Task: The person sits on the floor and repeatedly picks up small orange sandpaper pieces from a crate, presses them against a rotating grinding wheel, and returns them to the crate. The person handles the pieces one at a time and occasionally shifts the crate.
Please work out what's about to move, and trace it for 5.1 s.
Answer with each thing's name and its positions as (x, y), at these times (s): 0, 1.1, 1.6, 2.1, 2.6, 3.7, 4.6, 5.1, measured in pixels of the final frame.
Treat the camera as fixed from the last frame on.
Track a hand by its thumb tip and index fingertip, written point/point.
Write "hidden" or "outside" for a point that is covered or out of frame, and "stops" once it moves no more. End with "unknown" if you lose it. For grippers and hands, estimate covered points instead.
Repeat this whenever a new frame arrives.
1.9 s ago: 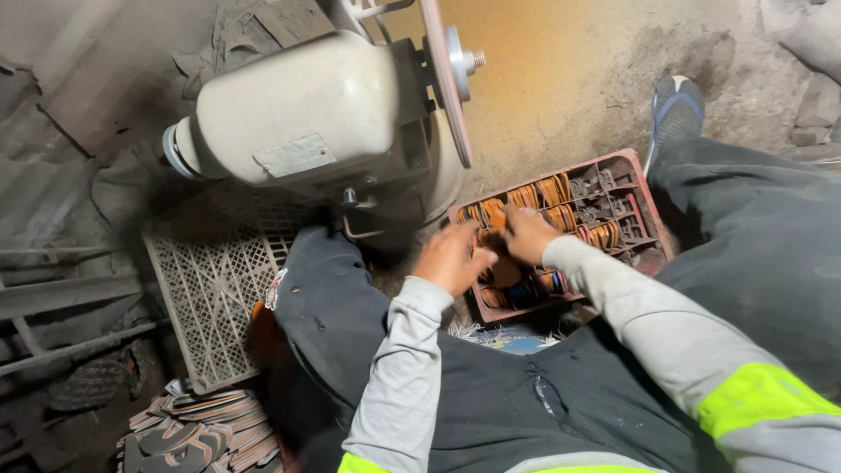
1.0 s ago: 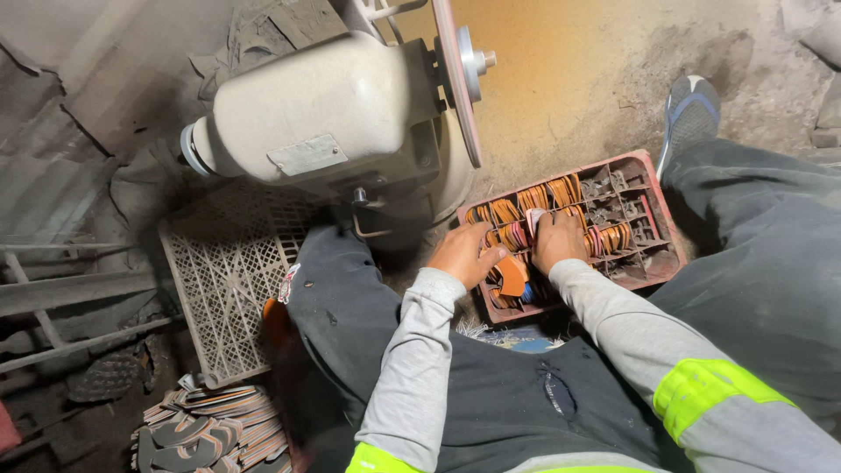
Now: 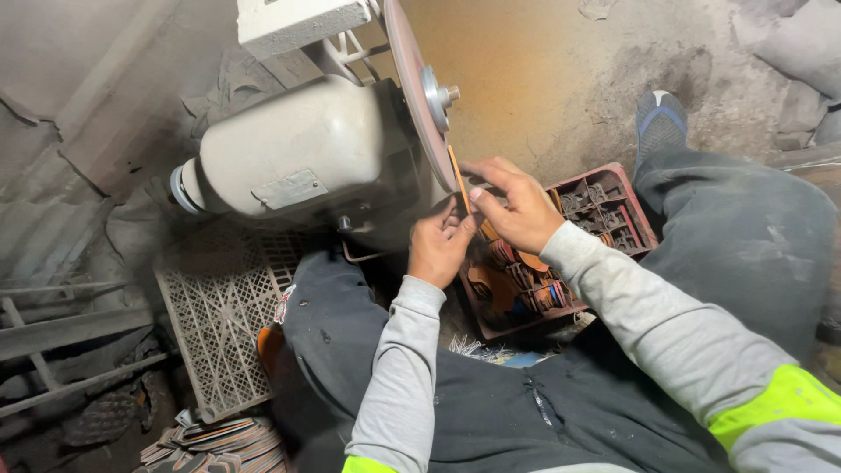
curved orange piece: (459, 179) (458, 179) (465, 189) (458, 189) (459, 179) (493, 207) (475, 203) (454, 165)
left hand: (474, 218)/(466, 196) (472, 220)/(465, 193) (481, 227)/(469, 203) (474, 227)/(470, 206) (473, 217)/(467, 195) (487, 231)/(473, 208) (484, 231)/(484, 224) (462, 196)/(469, 190)
right hand: (476, 193)/(462, 165) (484, 198)/(462, 160) (490, 211)/(464, 169) (484, 210)/(458, 171) (484, 199)/(460, 157) (499, 208)/(498, 179) (510, 210)/(491, 198) (484, 183)/(456, 144)

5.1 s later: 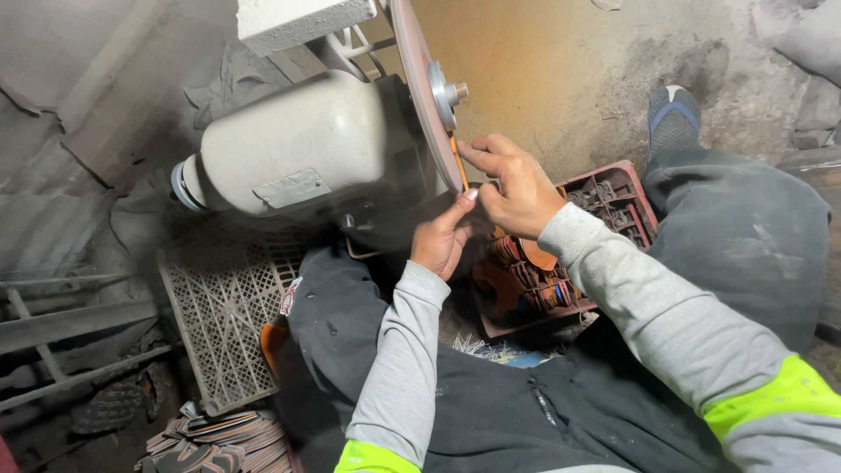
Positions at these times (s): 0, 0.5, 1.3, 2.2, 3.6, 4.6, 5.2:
curved orange piece: (460, 166) (478, 199) (474, 206) (474, 204) (493, 282) (493, 282) hidden
curved orange piece: hidden hidden hidden hidden hidden (511, 232) (471, 185)
left hand: (467, 198)/(475, 191) (486, 232)/(488, 224) (487, 238)/(491, 245) (483, 233)/(484, 226) (462, 259)/(454, 227) (487, 261)/(476, 228) (483, 221)/(488, 210)
right hand: (490, 186)/(462, 146) (510, 212)/(486, 190) (506, 228)/(478, 196) (509, 220)/(476, 201) (509, 282)/(513, 276) (521, 232)/(525, 215) (487, 203)/(475, 167)

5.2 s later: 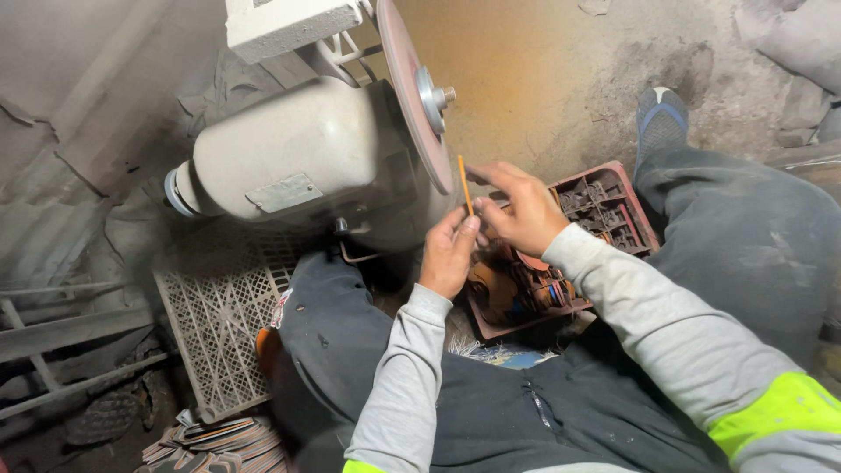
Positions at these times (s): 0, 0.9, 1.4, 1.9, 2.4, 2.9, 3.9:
curved orange piece: (465, 185) (472, 192) (464, 208) (452, 169) (482, 206) (455, 165) (479, 229)
left hand: (477, 221)/(482, 210) (480, 230)/(481, 206) (484, 239)/(483, 223) (463, 206)/(464, 187) (485, 247)/(475, 222) (468, 201)/(471, 193) (495, 240)/(469, 205)
right hand: (481, 203)/(469, 167) (486, 205)/(475, 181) (496, 224)/(466, 191) (474, 186)/(455, 149) (492, 219)/(486, 196) (482, 180)/(455, 148) (497, 217)/(489, 191)

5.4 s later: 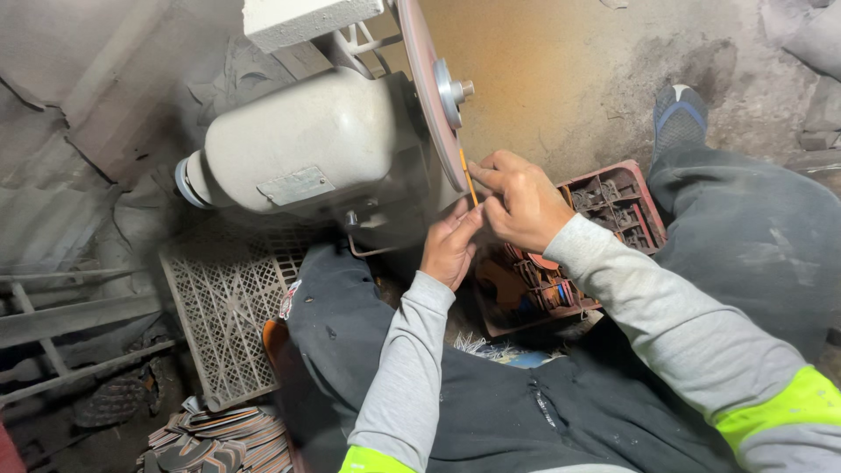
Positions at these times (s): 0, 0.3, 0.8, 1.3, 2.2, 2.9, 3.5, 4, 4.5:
curved orange piece: (468, 177) (487, 206) (474, 195) (497, 183) (464, 161) (469, 175) (468, 180) (492, 208) (463, 161)
left hand: (476, 214)/(484, 198) (497, 233)/(494, 215) (487, 223)/(488, 201) (520, 242)/(496, 213) (474, 196)/(481, 202) (486, 208)/(490, 209) (478, 223)/(487, 212) (489, 243)/(481, 222) (473, 197)/(480, 193)
right hand: (493, 195)/(472, 168) (517, 211)/(497, 198) (502, 207)/(479, 188) (505, 200)/(516, 198) (490, 186)/(469, 143) (498, 197)/(474, 154) (493, 209)/(468, 162) (524, 212)/(498, 186) (490, 183)/(466, 135)

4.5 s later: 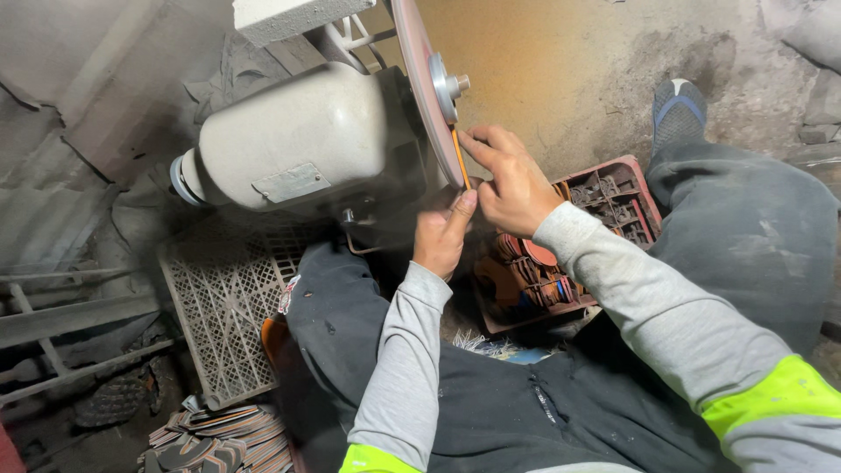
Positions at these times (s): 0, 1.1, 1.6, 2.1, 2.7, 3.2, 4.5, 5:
curved orange piece: (461, 160) (491, 276) hidden hidden hidden hidden hidden hidden
stack of curved orange pieces: (497, 279) (488, 285) (482, 278) (483, 279) (455, 243) (456, 265) (452, 283) (462, 285)
left hand: (472, 196)/(479, 192) (463, 258)/(455, 250) (470, 258)/(461, 244) (472, 261)/(462, 250) (461, 232)/(451, 224) (435, 242)/(443, 235) (441, 247)/(437, 246) (442, 241)/(452, 235)
right hand: (488, 182)/(463, 134) (507, 284)/(507, 270) (495, 288)/(510, 267) (508, 278)/(510, 270) (468, 259)/(469, 243) (462, 279)/(465, 241) (473, 272)/(484, 255) (479, 260)/(469, 254)

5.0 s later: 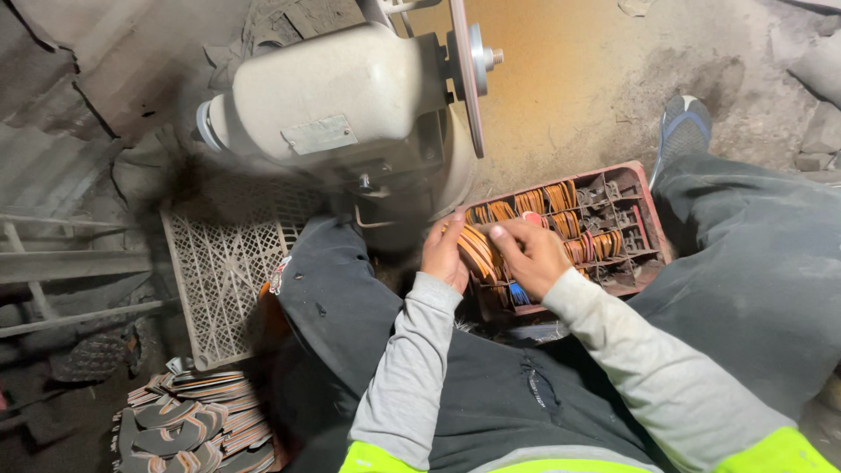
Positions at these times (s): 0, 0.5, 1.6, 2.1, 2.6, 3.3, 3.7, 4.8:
stack of curved orange pieces: (478, 252) (485, 260) (454, 253) (433, 296) (352, 344) (281, 293) (288, 289) (281, 286)
left hand: (455, 215)/(464, 211) (466, 235)/(469, 227) (423, 221)/(436, 225) (412, 344)/(383, 293) (367, 362)/(330, 331) (289, 305)/(269, 305) (298, 300)/(281, 301) (292, 299)/(267, 296)
right hand: (495, 230)/(485, 226) (500, 238)/(488, 237) (466, 280)/(463, 238) (444, 318)/(436, 285) (361, 339)/(345, 300) (452, 320)/(440, 292) (459, 313)/(447, 280) (460, 307)/(462, 282)

